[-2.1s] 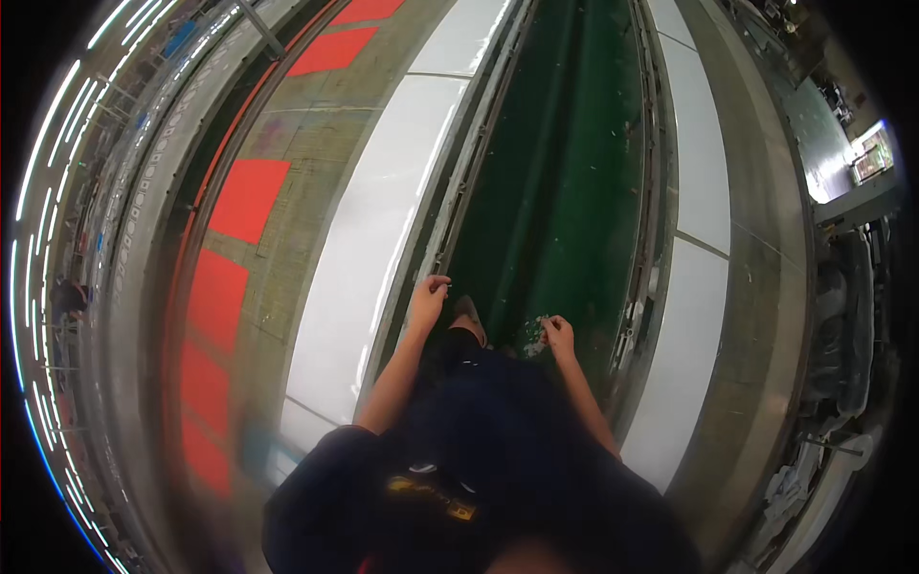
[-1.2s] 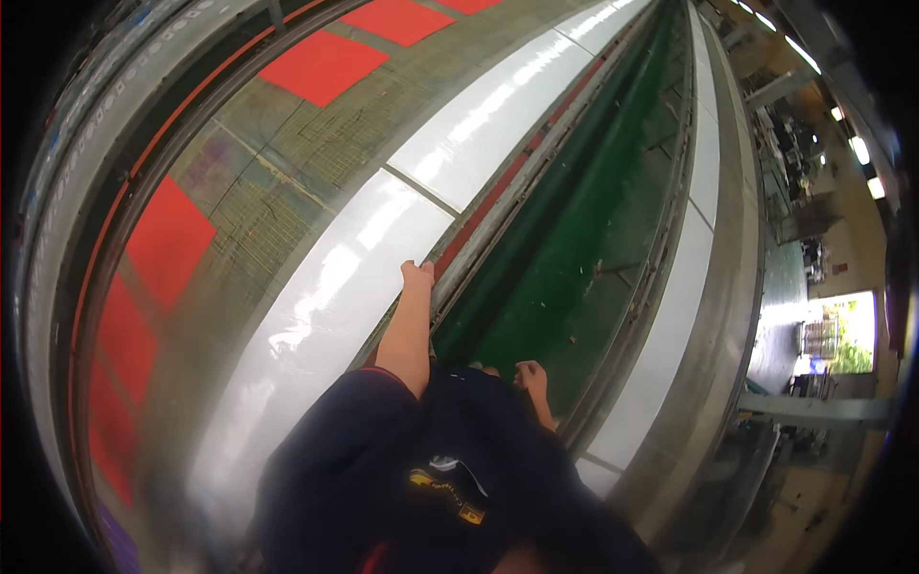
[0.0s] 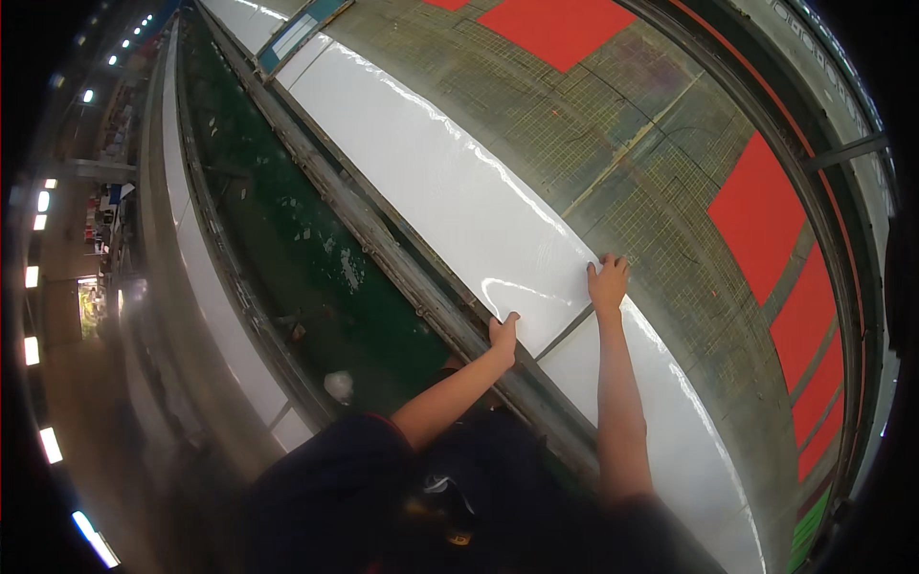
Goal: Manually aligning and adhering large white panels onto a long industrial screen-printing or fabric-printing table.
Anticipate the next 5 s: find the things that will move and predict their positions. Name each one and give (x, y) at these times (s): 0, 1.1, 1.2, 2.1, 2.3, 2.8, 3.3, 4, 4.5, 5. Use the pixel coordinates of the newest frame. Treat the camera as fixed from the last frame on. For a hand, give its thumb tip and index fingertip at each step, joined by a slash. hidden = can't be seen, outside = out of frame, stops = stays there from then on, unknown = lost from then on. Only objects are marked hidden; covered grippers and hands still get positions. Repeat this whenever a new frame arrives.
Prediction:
long glossy white panel: (438, 194) (453, 206) (456, 204) (463, 204) (460, 207) (466, 204) (472, 206) (449, 192) (477, 207) (477, 207)
left hand: (516, 312)/(511, 319) (496, 363)/(497, 350) (494, 364)/(495, 352) (532, 352)/(531, 362) (535, 354)/(534, 361) (532, 353)/(529, 361) (533, 352)/(530, 359) (539, 352)/(525, 368) (494, 370)/(483, 368) (515, 377)/(516, 375)
right hand: (592, 266)/(605, 262) (591, 214)/(585, 209) (593, 208)/(587, 203) (597, 270)/(603, 273) (598, 273)/(606, 275) (605, 272)/(608, 271) (607, 274)/(612, 272) (580, 299)/(587, 287) (525, 399)/(532, 399) (526, 454)/(530, 451)

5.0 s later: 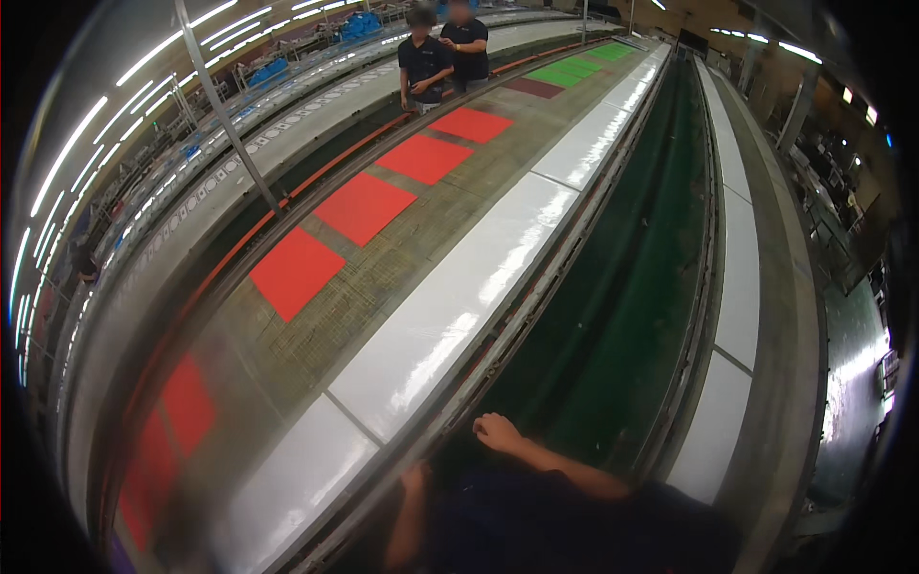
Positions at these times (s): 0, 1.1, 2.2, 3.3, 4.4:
left hand: (423, 458)/(425, 457) (415, 429)/(420, 436) (417, 405)/(426, 425) (421, 423)/(427, 430) (421, 328)/(403, 329)
right hand: (479, 434)/(478, 431) (468, 345)/(468, 345) (373, 355)/(369, 346) (366, 350)/(361, 347) (627, 329)/(630, 326)

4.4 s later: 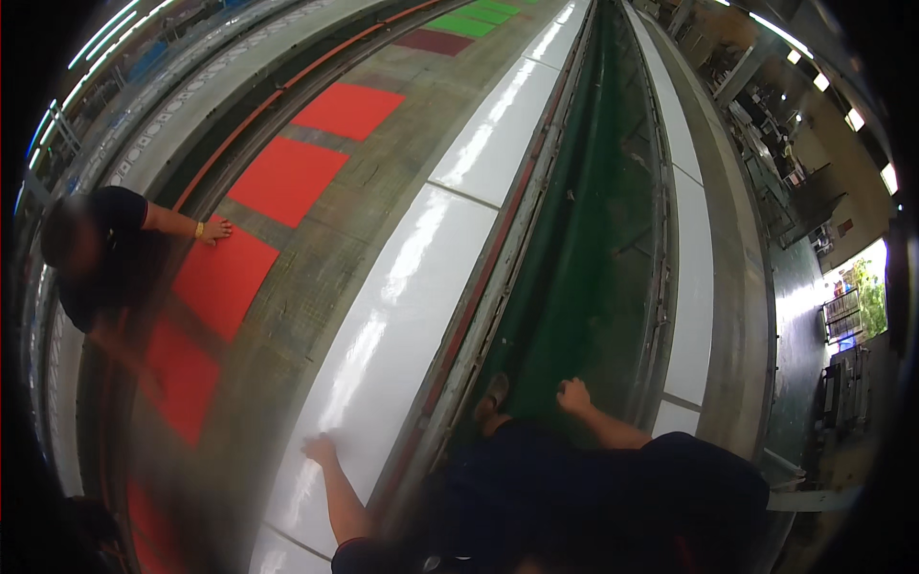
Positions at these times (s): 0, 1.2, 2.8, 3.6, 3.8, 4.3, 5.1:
long glossy white panel: (495, 129) (495, 129) (495, 129) (511, 108) (507, 109) (505, 117) (534, 73)
left hand: (320, 433)/(302, 436) (454, 296)/(435, 302) (502, 186)/(505, 202) (522, 192)/(517, 203) (544, 188)/(539, 197) (575, 148)/(570, 154) (581, 94)/(577, 95)
right hand: (558, 395)/(560, 387) (577, 200)/(575, 202) (453, 146)/(448, 147) (463, 127)/(460, 128) (480, 101)/(479, 104) (508, 70)/(503, 68) (528, 40)/(521, 39)

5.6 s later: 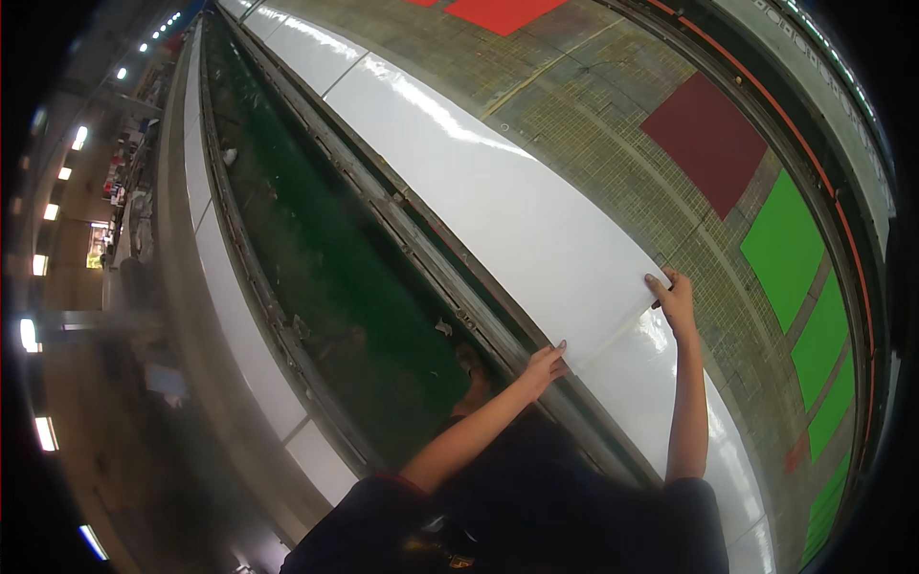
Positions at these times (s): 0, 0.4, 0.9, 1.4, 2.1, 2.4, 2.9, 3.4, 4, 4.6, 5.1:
long glossy white panel: (495, 208) (506, 218) (507, 217) (510, 224) (505, 214) (506, 213) (509, 220) (508, 220) (497, 208) (505, 210) (505, 210)
left hand: (563, 341)/(568, 346) (569, 340)/(571, 347) (568, 342)/(568, 354) (568, 342)/(568, 353) (569, 344)/(567, 355) (563, 343)/(560, 351) (562, 343)/(561, 350) (562, 342)/(560, 348) (564, 357)/(550, 371) (487, 438)/(482, 446) (516, 486)/(515, 486)
right hand: (650, 278)/(650, 280) (651, 276)/(653, 277) (644, 280)/(647, 282) (642, 282)/(647, 283) (639, 286)/(647, 285) (636, 284)/(645, 289) (640, 287)/(647, 295) (641, 286)/(645, 286) (624, 291)/(630, 270) (562, 415)/(563, 409) (612, 514)/(612, 508)

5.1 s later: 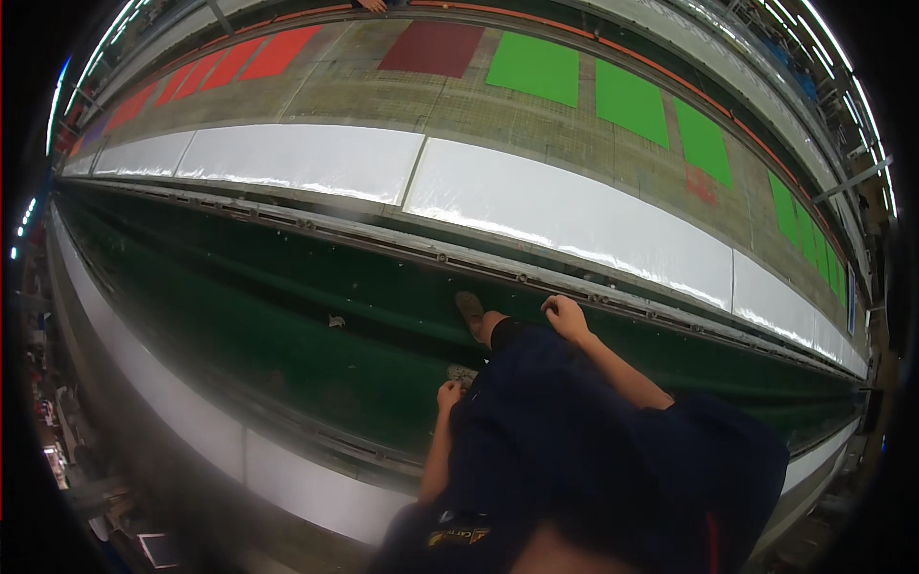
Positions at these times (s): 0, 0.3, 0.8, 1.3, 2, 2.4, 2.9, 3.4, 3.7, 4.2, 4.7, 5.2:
long glossy white panel: (582, 215) (582, 215) (582, 215) (582, 215) (582, 215) (551, 211) (546, 204) (536, 213) (528, 216) (526, 223) stops
left hand: (458, 379)/(459, 383) (460, 334)/(464, 333) (452, 236)/(437, 243) (451, 239)/(443, 246) (447, 242)/(440, 252) (439, 235)/(440, 248) (453, 203)/(456, 215) (441, 226)/(443, 238) (446, 225)/(448, 238) stops
right hand: (547, 309)/(544, 306) (564, 283)/(561, 280) (489, 166)/(488, 157) (476, 157)/(483, 152) (475, 160)/(480, 153) (472, 161)/(477, 157) (480, 156)/(484, 156) (475, 152)/(478, 151) (477, 154)/(480, 153) (476, 153)/(481, 153) (476, 154)/(482, 155) (471, 151)/(475, 141)

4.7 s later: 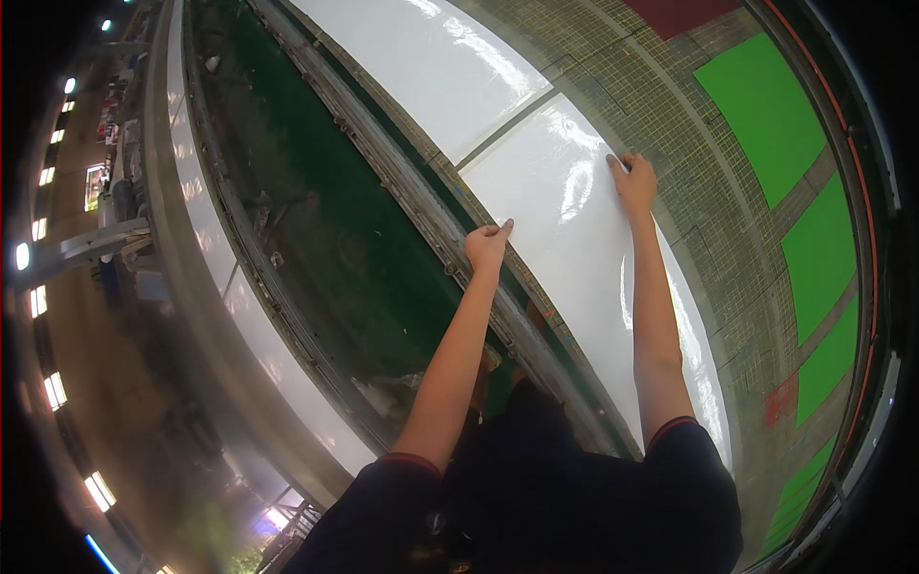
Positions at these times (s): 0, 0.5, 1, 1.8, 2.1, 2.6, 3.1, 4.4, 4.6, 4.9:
long glossy white panel: (603, 273) (604, 272) (613, 272) (658, 311) (658, 311) (658, 311) (658, 311) (660, 403) (663, 405) (650, 382)
left hand: (510, 221)/(503, 234) (511, 219)/(499, 235) (513, 241)/(498, 261) (460, 412)/(457, 410) (499, 425)/(498, 420) (628, 457)/(630, 450) (646, 464)/(633, 451) (664, 502)/(660, 499) (665, 505)/(662, 502) (666, 493)/(663, 490)
right hand: (610, 157)/(620, 160) (605, 151)/(623, 141) (520, 134)/(544, 105) (583, 407)/(582, 399) (661, 471)/(658, 466) (726, 431)/(731, 426) (723, 437)/(728, 437) (745, 469)/(746, 467) (748, 472)/(749, 468) (734, 453)/(737, 447)

